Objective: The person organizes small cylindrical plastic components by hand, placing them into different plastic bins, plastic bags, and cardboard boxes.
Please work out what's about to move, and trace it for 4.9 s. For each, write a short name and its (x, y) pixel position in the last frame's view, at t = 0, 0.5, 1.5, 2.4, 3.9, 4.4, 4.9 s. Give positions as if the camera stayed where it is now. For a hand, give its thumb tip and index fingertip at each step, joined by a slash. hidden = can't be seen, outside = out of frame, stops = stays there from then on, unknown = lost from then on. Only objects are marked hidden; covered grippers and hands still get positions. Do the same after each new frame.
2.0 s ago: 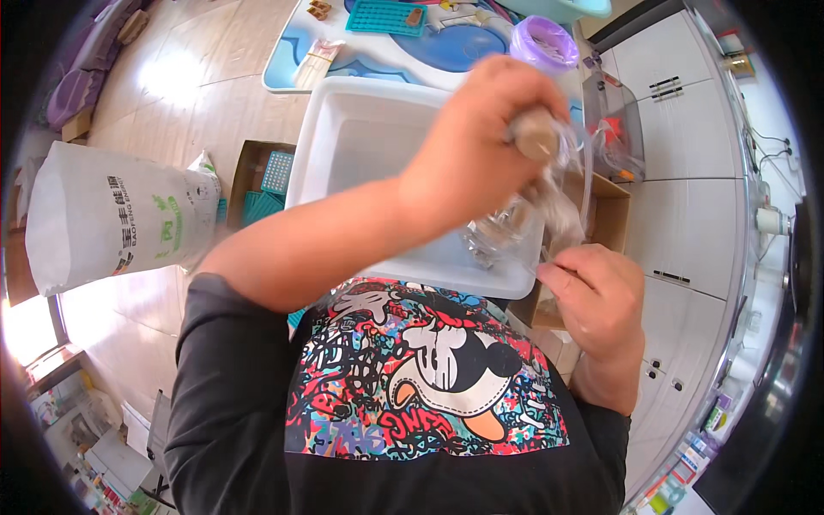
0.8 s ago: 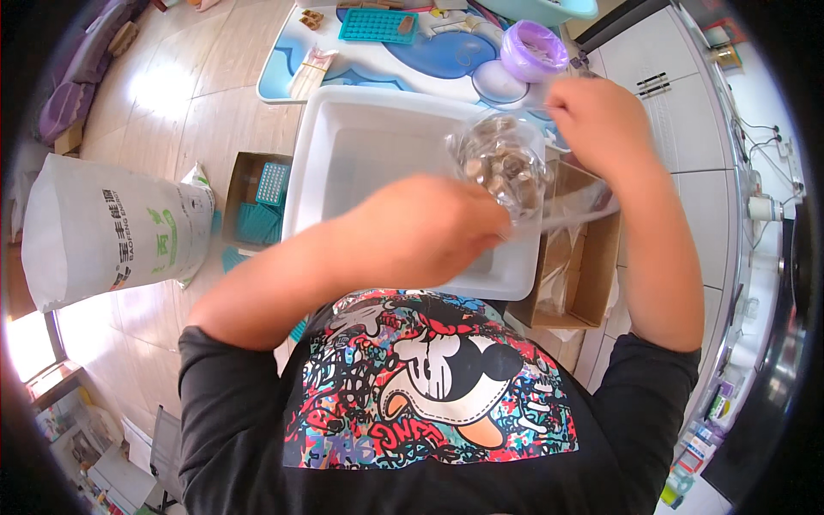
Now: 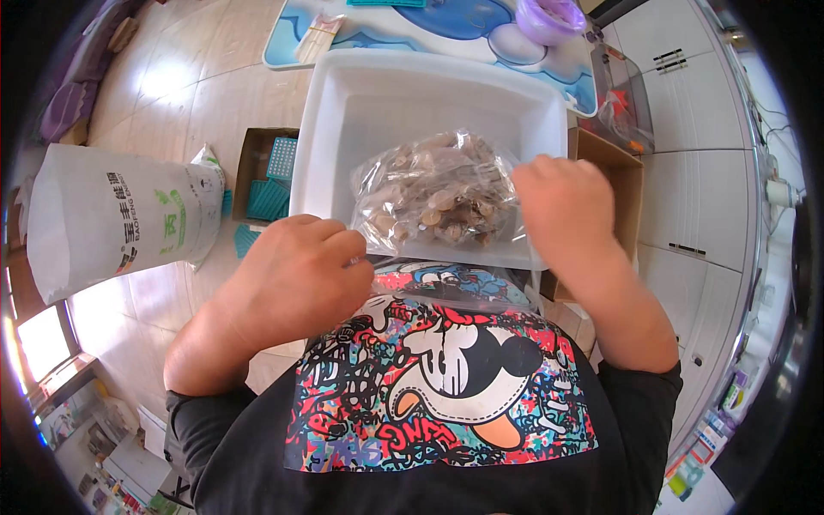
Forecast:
clear plastic bag of brown tubes: (438, 200) (423, 217) (434, 233) (424, 235) (425, 226) (441, 215) (443, 214)
left hand: (349, 287)/(343, 282) (332, 287)/(345, 279) (297, 277)/(293, 258) (310, 263)/(332, 250) (319, 219)/(325, 184) (334, 217)/(344, 200) (328, 212)/(335, 199)
right hand: (536, 192)/(534, 177) (539, 240)/(523, 216) (587, 303)/(602, 284) (578, 273)/(581, 251) (760, 384)/(755, 385) (689, 411)/(696, 412) (717, 288)/(716, 273)

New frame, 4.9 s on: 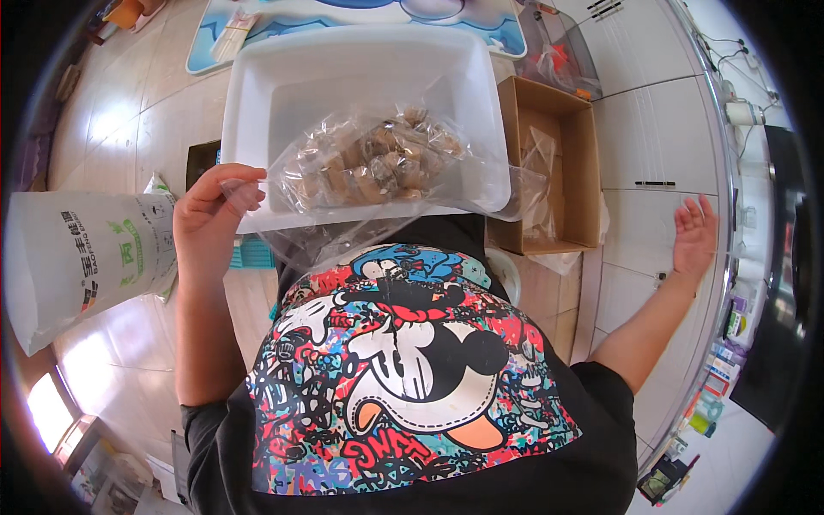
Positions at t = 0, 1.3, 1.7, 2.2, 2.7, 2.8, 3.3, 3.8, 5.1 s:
clear plastic bag of brown tubes: (371, 167) (351, 165) (353, 133) (367, 167) (368, 166) (369, 163) (377, 167) (380, 168) (399, 169)
left hand: (252, 187)/(257, 173) (237, 204)/(241, 193) (223, 191)/(225, 179) (262, 270)/(256, 261) (264, 288)/(258, 275) (263, 287)/(258, 276) (248, 271)/(253, 281) (244, 265)/(249, 276) (342, 252)/(348, 194)
right hand: (695, 208)/(690, 194) (530, 178)/(533, 172) (549, 171)/(552, 166) (526, 239)/(531, 229) (527, 252)/(533, 240) (529, 250)/(533, 240) (529, 248)/(529, 249) (525, 237)/(529, 253) (666, 276)/(670, 278)

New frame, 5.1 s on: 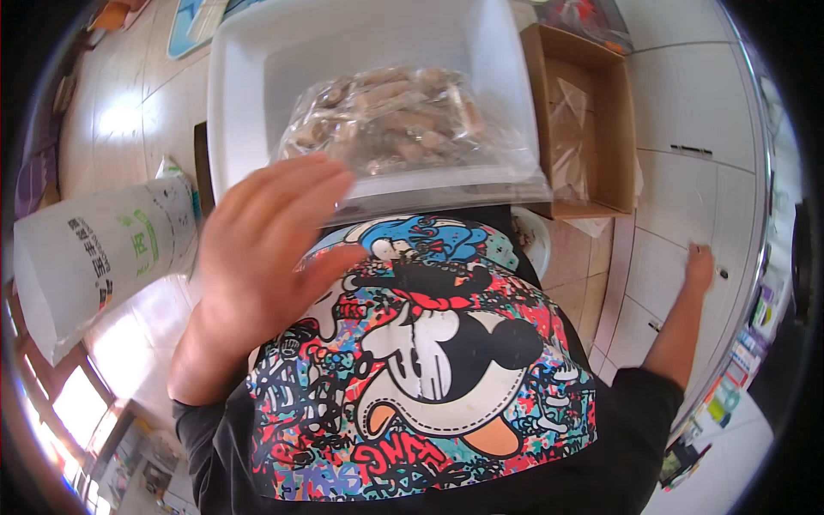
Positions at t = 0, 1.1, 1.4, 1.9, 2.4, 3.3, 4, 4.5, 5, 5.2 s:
clear plastic bag of brown tubes: (393, 135) outside (578, 47) (455, 7) (538, 43) (139, 262) (257, 309) (261, 281) stops
left hand: (333, 239)/(330, 173) outside (539, 92)/outside (645, 114)/outside (571, 72)/outside (115, 331)/(119, 277) (253, 315)/(253, 309) (292, 267)/(288, 266) (204, 196)/(219, 184) (181, 174)/(195, 161)
right hand: (702, 254)/(706, 255) (490, 59)/(419, 70) outside outside outside (489, 11)/(453, 9) (630, 54)/(618, 47) (638, 124)/(633, 118) (591, 215)/(593, 229) (594, 193)/(622, 190)

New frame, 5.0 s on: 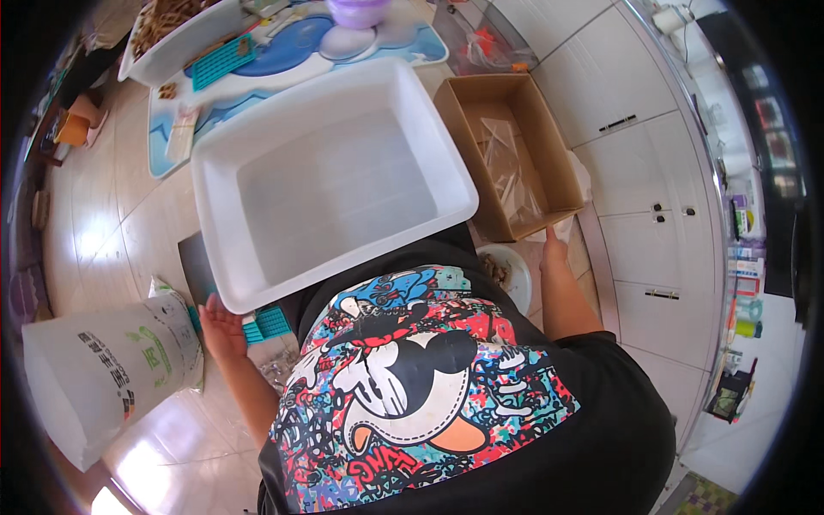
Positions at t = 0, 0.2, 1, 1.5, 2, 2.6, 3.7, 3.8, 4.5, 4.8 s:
white rectangular plastic bin: (332, 187) (332, 187) (358, 165) (509, 150) (531, 146) (536, 153) (544, 140) stops
empty clear plastic bag: (510, 170) (510, 170) (584, 109) (538, 139) stops
pale blue round colander of brown tubes: (500, 274) (500, 274) (500, 274) (500, 274) (500, 274) (482, 303) (664, 262) (670, 257) (367, 164) (344, 181)
left hand: (204, 307)/(214, 294) (182, 287)/(191, 275) (239, 275)/(232, 245) (406, 133)/(409, 115) (464, 107)/(459, 101) (468, 95)/(458, 98) (451, 186)/(466, 151) (453, 188)/(467, 152) (266, 196)/(280, 173) (287, 251)/(263, 220)
right hand: (547, 223)/(555, 234) (542, 203)/(565, 189) (617, 124)/(620, 105) (592, 193)/(598, 154) (529, 243)/(530, 239) (494, 249)/(498, 244) (639, 316)/(639, 314) (643, 308)/(644, 305) (485, 161)/(474, 157) (435, 154)/(434, 156)

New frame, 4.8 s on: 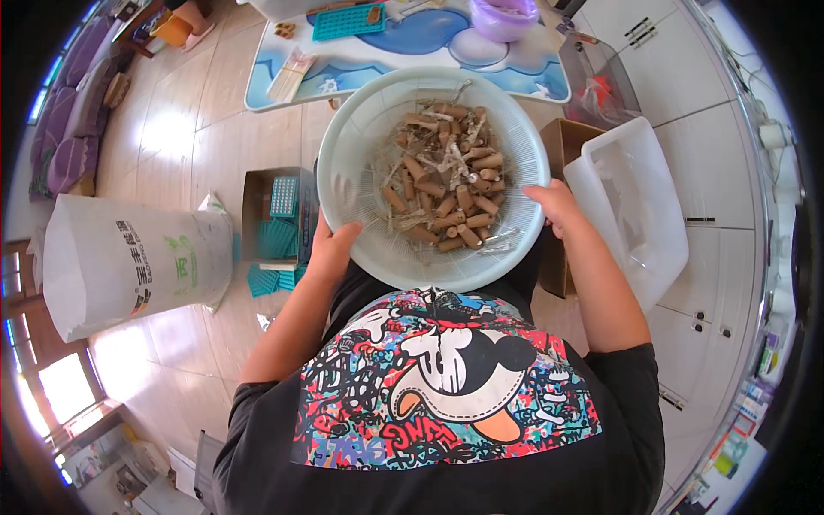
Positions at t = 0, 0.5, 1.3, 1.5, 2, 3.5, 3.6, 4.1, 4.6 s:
white rectangular plastic bin: (628, 212) (628, 212) (625, 204) (625, 203) (600, 211) (586, 189) stops
crumpled clear plastic wrapper: hidden hidden hidden hidden hidden hidden hidden (507, 139) (477, 157)
left hand: (356, 223)/(343, 184) (347, 183)/(346, 160) (265, 128)/(250, 134) (272, 101)/(262, 117) (287, 83)/(289, 93) (343, 158)/(351, 158) (342, 159)/(350, 161) (349, 155)/(333, 131) (450, 162)/(447, 148)
right hand: (527, 188)/(524, 188) (532, 219)/(534, 237) (621, 254)/(636, 239) (615, 253)/(623, 249) (568, 222)/(575, 221) (543, 185)/(548, 169) (498, 183)/(503, 164) (533, 146)/(535, 141) (511, 156)/(507, 153)

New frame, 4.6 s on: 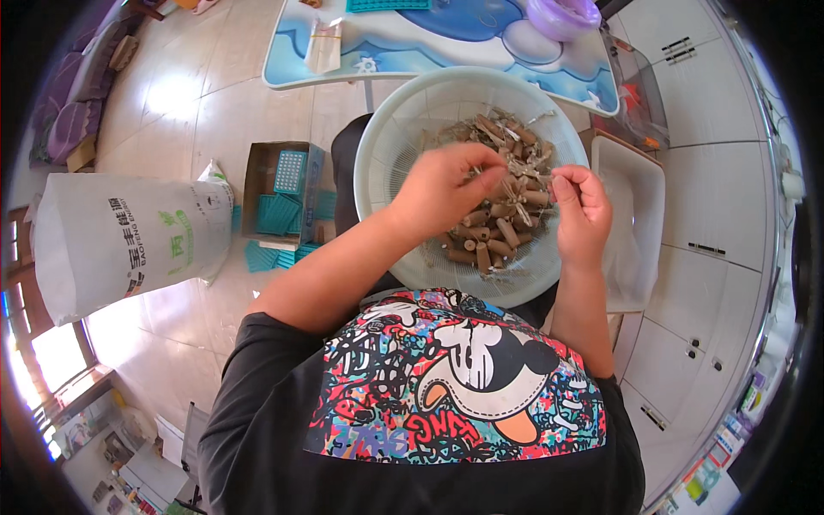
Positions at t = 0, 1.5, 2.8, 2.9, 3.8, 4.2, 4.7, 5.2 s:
brown cylindrical tube: (530, 197) (486, 195) (481, 194) (485, 190) (490, 187) (496, 182) (489, 173) (511, 186)
crumpled clear plastic wrapper: (525, 174) (518, 168) (517, 189) (520, 190) (538, 178) (530, 179) (506, 209) hidden
left hand: (498, 175)/(494, 158) (494, 163)/(503, 174) (491, 161)/(497, 170) (487, 162)/(494, 166) (487, 177)/(497, 158) (492, 173)/(499, 157) (496, 185)/(499, 165) (498, 187)/(508, 171)
right hand: (561, 178)/(557, 174) (563, 176)/(554, 171) (521, 195)/(523, 185) (524, 194)/(526, 184) (575, 177)/(576, 164) (538, 190)/(546, 176) (531, 200)/(530, 182) (521, 198)/(526, 181)

